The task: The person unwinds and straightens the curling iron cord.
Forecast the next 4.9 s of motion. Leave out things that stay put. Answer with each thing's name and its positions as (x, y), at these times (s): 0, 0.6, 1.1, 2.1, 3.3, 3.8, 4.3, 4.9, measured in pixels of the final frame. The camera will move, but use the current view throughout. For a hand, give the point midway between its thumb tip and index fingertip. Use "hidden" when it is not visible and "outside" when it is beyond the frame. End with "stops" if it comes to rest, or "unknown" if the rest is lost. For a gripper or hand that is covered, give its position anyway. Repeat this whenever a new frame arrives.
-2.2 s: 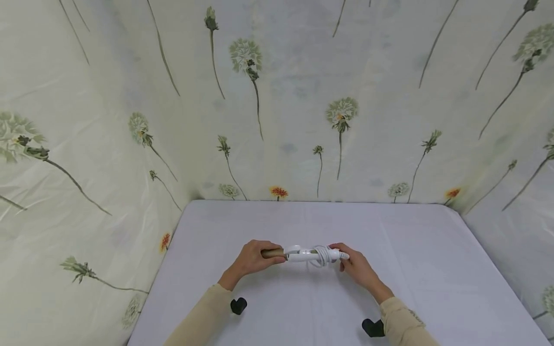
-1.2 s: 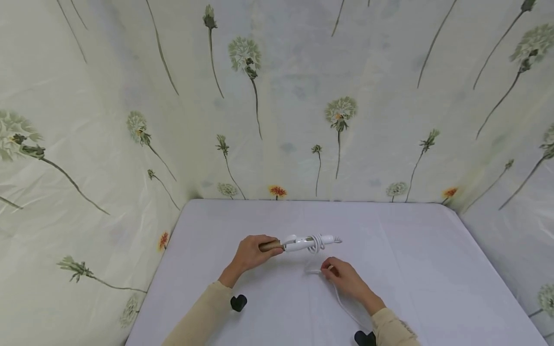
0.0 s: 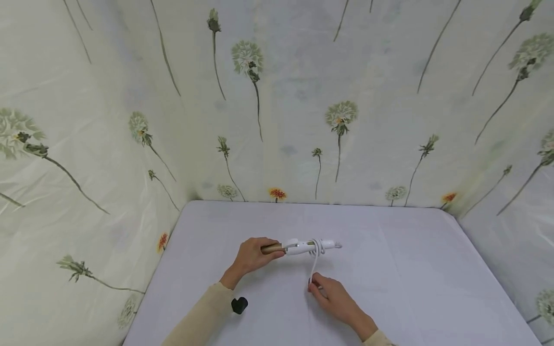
right hand: (318, 282) (319, 282) (320, 279) (322, 273) (327, 257) (331, 249) (332, 244) (336, 238)

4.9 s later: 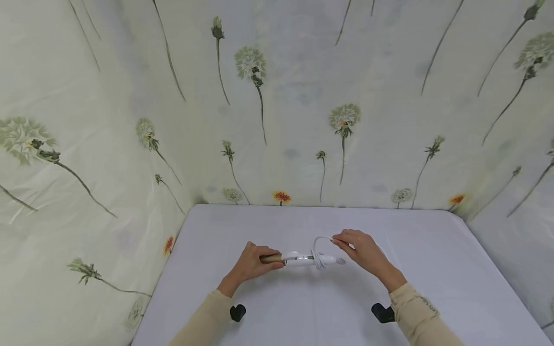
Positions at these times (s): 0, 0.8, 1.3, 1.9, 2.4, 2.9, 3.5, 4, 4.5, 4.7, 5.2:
right hand: (341, 240) (345, 251) (340, 262) (331, 281) (323, 290) (320, 285) (320, 288) (322, 284) (328, 267) (330, 261) (334, 254)

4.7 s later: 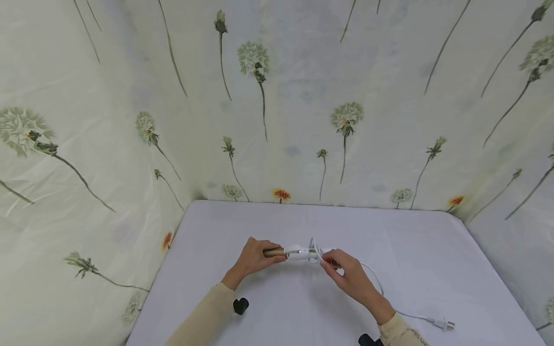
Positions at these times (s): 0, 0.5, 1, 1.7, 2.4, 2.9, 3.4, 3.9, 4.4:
right hand: (330, 260) (334, 253) (336, 248) (339, 242) (336, 245) (336, 251) (336, 259) (338, 260) (325, 271)

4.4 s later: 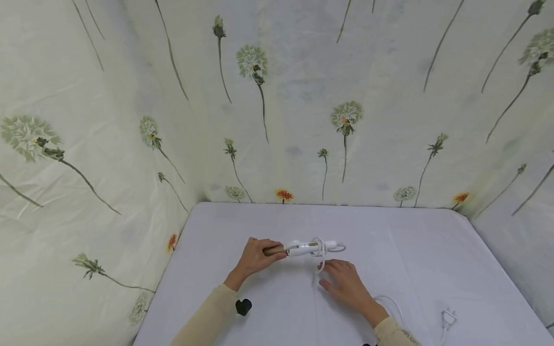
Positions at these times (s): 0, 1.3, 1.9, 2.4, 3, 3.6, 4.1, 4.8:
white and gold curling iron with cord: (303, 248) (305, 246) (304, 250) (303, 249) (304, 252) (305, 256) stops
right hand: (328, 271) (331, 267) (332, 263) (336, 253) (337, 248) (341, 240) (343, 240) (343, 245)

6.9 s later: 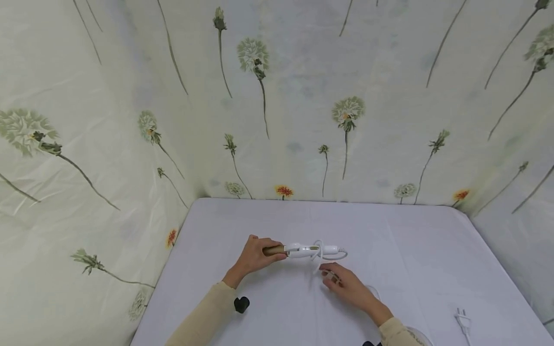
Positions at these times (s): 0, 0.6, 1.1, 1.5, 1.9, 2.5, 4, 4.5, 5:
right hand: (330, 269) (336, 268) (341, 257) (345, 246) (346, 240) (347, 238) (336, 255) (336, 258) (335, 264)

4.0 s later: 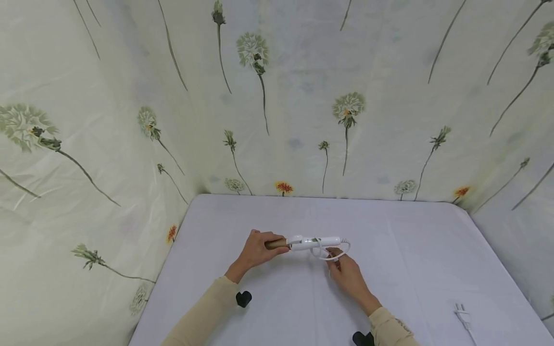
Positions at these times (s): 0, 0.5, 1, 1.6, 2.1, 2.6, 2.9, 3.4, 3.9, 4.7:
white and gold curling iron with cord: (305, 243) (305, 242) (303, 240) (303, 239) (302, 240) (303, 242) (304, 245) (302, 248) (300, 249) (300, 229)
left hand: (297, 243) (298, 241) (297, 241) (295, 240) (295, 241) (294, 243) (295, 245) (293, 247) (290, 247) (295, 231)
right hand: (336, 252) (336, 255) (334, 260) (333, 267) (338, 256) (342, 243) (346, 235) (351, 229) (352, 237) (337, 278)

